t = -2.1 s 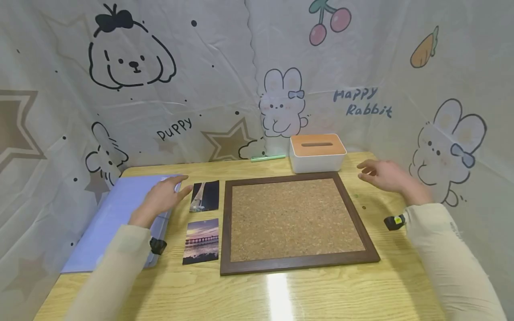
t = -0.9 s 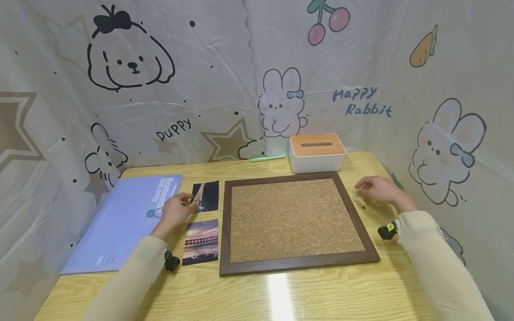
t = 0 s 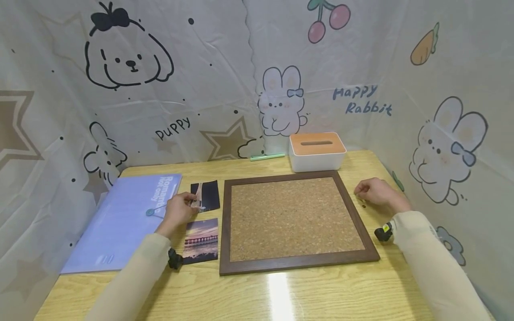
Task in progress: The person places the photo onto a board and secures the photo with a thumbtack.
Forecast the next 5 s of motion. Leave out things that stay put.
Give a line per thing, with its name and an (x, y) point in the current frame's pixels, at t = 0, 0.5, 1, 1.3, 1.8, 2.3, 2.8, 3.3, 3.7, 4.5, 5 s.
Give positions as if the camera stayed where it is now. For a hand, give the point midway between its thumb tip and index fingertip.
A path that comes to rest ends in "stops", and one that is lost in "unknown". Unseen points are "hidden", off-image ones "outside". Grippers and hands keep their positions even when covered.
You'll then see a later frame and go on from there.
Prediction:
dark night photo of a tower: (205, 196) (205, 196) (207, 192) (208, 186) (224, 191) (245, 206) (255, 214) stops
green thumbtack: (357, 194) (358, 193) (356, 188) (351, 184) (336, 180) (318, 181) (298, 183) (280, 189) (266, 197) (258, 199) (258, 199)
left hand: (199, 201) (196, 201) (197, 195) (198, 191) (212, 195) (234, 208) (245, 216) (247, 219) stops
right hand: (354, 193) (355, 192) (353, 186) (348, 180) (334, 179) (316, 179) (296, 183) (279, 190) (267, 196) (258, 198) (259, 197)

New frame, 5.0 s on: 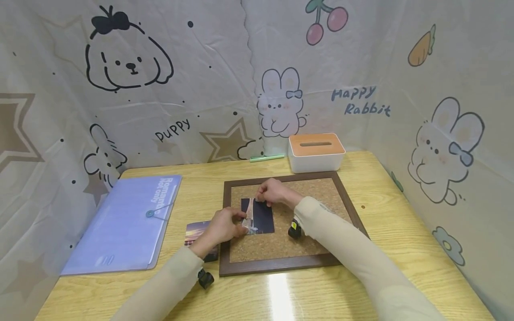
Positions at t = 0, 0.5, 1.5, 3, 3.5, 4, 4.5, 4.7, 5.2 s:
left hand: (247, 221) (248, 221) (247, 221) (212, 214) (191, 227) (190, 236) (192, 238) (191, 239) (188, 241)
right hand: (258, 198) (258, 198) (259, 197) (315, 184) (333, 186) (343, 188) (352, 193) (355, 196) (360, 204)

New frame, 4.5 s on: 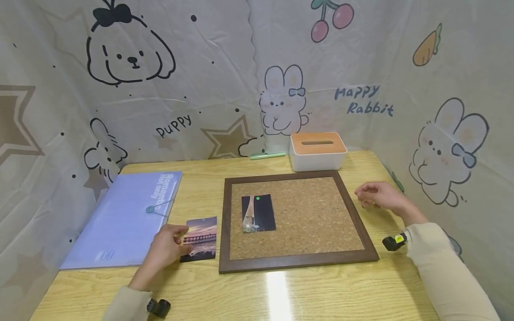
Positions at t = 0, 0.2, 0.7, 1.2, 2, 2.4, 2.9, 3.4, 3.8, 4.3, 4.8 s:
sunset bridge photo: (199, 239) (199, 239) (196, 238) (196, 233) (212, 214) (234, 206) (262, 206) (282, 207) (295, 207) (306, 209) (311, 209)
red thumbtack: (364, 206) (364, 206) (364, 206) (363, 206) (361, 193) (352, 185) (339, 182) (333, 179) (327, 179) (321, 180) (317, 187)
left hand: (192, 235) (191, 236) (188, 238) (187, 231) (202, 211) (223, 204) (251, 203) (272, 204) (285, 204) (296, 206) (299, 208)
right hand: (354, 192) (356, 196) (361, 204) (361, 204) (358, 191) (349, 183) (338, 181) (330, 178) (325, 179) (320, 180) (315, 187)

